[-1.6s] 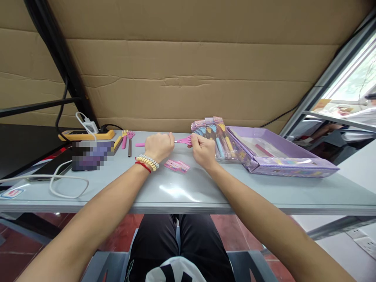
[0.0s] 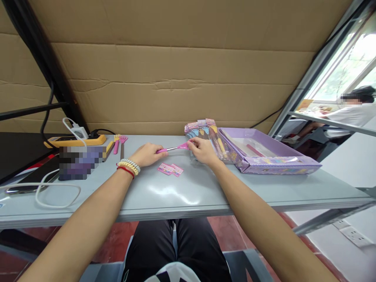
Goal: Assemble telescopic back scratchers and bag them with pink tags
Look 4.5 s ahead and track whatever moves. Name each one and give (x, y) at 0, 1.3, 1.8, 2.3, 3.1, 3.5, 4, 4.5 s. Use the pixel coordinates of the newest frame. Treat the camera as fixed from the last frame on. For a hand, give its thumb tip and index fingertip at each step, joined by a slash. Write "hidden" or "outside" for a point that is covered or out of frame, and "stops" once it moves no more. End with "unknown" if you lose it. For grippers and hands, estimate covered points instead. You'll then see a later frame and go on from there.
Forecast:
pink telescopic back scratcher: (167, 150) (164, 154) (164, 154) (164, 154) (150, 131) (180, 141) (197, 149) (193, 155)
clear plastic bag: hidden hidden hidden hidden (176, 142) (185, 151) (173, 158) (169, 152)
left hand: (168, 153)/(160, 158) (163, 158)/(156, 161) (164, 158)/(156, 161) (164, 158)/(156, 161) (148, 138)/(149, 141) (174, 149)/(175, 151) (167, 155)/(170, 151) (164, 157)/(164, 151)

